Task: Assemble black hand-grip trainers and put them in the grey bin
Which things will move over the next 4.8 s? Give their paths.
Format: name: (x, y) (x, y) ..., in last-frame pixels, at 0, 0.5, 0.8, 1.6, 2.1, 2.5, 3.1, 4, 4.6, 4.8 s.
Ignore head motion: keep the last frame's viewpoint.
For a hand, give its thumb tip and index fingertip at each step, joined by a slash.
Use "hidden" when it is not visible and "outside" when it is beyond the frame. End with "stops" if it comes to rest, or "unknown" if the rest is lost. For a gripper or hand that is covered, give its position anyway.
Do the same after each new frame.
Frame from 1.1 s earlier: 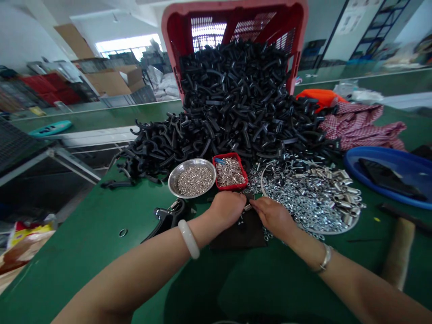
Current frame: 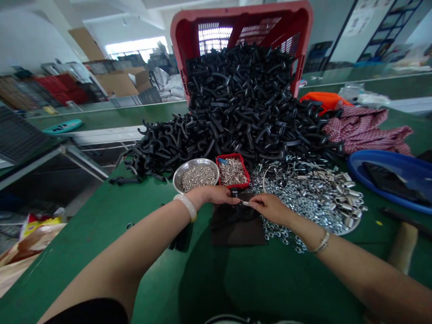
blue-handled awl: (223, 164) (223, 164) (224, 163) (236, 155) (256, 194) (255, 196) (256, 190) (246, 160) (228, 162) (228, 162)
left hand: (241, 204)/(229, 208) (228, 201)/(229, 192) (211, 189)/(211, 186) (233, 202)/(233, 190) (233, 202)/(232, 192) (233, 202)/(232, 192) (232, 201)/(231, 191) (230, 199)/(228, 188) (199, 181)/(198, 181) (201, 181)/(198, 182)
right hand: (251, 203)/(249, 206) (245, 192)/(250, 195) (230, 168)/(230, 168) (235, 169)/(237, 166) (244, 199)/(249, 198) (242, 200)/(245, 199) (241, 197)/(248, 194) (240, 169)/(241, 168) (204, 183)/(203, 183) (205, 180)/(205, 181)

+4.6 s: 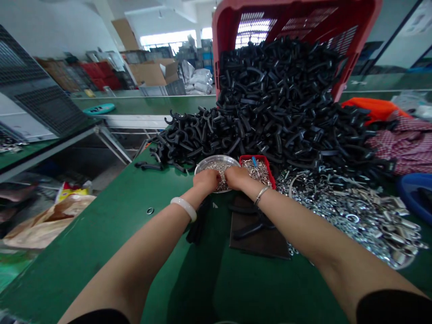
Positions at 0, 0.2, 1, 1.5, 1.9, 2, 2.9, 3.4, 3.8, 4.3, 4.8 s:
left hand: (221, 179)/(220, 178) (223, 179)/(219, 179) (255, 205)/(252, 204) (254, 205)/(251, 205) (254, 205)/(251, 205) (254, 205)/(251, 205) (253, 205)/(252, 206) (259, 198)/(259, 200) (259, 196)/(254, 199) (257, 202)/(257, 211) (251, 200)/(253, 198)
right hand: (225, 181)/(224, 181) (227, 178)/(227, 180) (280, 209)/(275, 209) (280, 212)/(275, 211) (283, 214)/(274, 211) (285, 216)/(275, 213) (281, 215)/(269, 210) (271, 207)/(264, 200) (260, 199)/(256, 198) (261, 212)/(259, 212) (266, 208)/(263, 210)

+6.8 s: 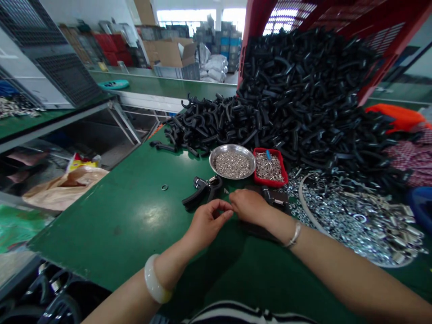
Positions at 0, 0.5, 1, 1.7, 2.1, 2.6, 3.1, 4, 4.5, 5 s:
black hand-grip trainer: (269, 201) (269, 201) (269, 201) (269, 201) (269, 201) (264, 204) (271, 208) (277, 211) stops
left hand: (232, 212)/(232, 210) (268, 206)/(268, 204) (280, 200)/(275, 201) (271, 200)/(271, 202) (258, 194)/(259, 193) (256, 197)/(256, 196) (271, 198)/(270, 198) (274, 204)/(270, 203) stops
right hand: (234, 203)/(234, 205) (277, 203)/(274, 204) (280, 203)/(274, 200) (280, 201)/(277, 203) (273, 202)/(273, 203) (275, 205)/(272, 206) (279, 219)/(273, 207) (282, 220)/(274, 206) stops

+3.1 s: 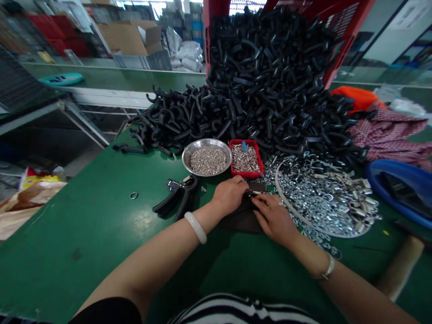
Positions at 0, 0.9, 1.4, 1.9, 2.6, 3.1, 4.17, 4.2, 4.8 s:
black hand-grip trainer: (246, 202) (256, 203) (257, 202) (261, 203) (261, 201) (262, 201) (263, 200) (263, 200) (260, 198)
right hand: (256, 211)/(250, 200) (259, 211)/(251, 199) (260, 212)/(252, 200) (260, 212)/(253, 199) (260, 211)/(253, 198) (261, 211)/(252, 198) (260, 211)/(252, 199) (260, 211)/(252, 199) (253, 158)/(251, 156)

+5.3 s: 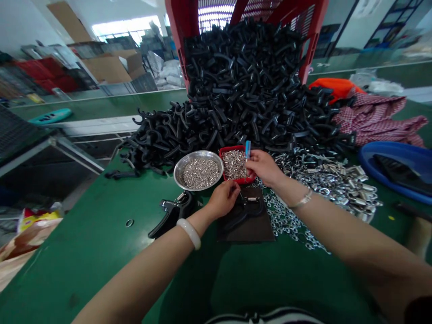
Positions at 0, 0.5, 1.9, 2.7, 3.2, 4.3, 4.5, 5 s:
blue-handled awl: (248, 152) (263, 183) (268, 161) (263, 160) (254, 151) (236, 155) stops
wooden-handled hammer: (420, 236) (420, 236) (420, 236) (420, 236) (420, 236) outside (344, 236) (305, 214)
left hand: (238, 189)/(238, 190) (237, 188)/(238, 190) (238, 190)/(240, 190) (242, 201)/(240, 202) (242, 203)/(244, 201) (244, 221)/(249, 204) (242, 221)/(248, 204) (240, 221)/(247, 202)
right hand: (244, 166)/(241, 161) (252, 189)/(253, 187) (252, 170)/(253, 167) (255, 166)/(257, 162) (246, 159)/(247, 156) (428, 293)/outside (370, 296)/(365, 251) (351, 265)/(336, 231)

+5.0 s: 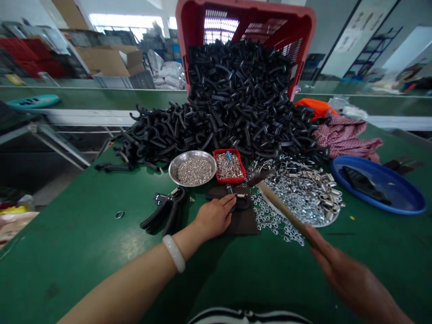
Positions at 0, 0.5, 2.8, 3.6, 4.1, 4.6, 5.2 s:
black hand-grip trainer: (234, 204) (233, 205) (172, 213) stops
wooden-handled hammer: (283, 210) (277, 207) hidden (386, 268) stops
black plastic grip handle: hidden hidden (248, 144) (250, 191) (249, 191) (258, 182) (262, 181)
left hand: (229, 216)/(236, 200) (229, 215)/(236, 200) (252, 200)/(251, 200) (259, 184)/(253, 186) (261, 189)/(253, 189) (261, 185)/(259, 183) (263, 184)/(260, 182)
right hand: (316, 251)/(307, 225) (317, 245)/(303, 222) (248, 153)/(244, 152) unknown

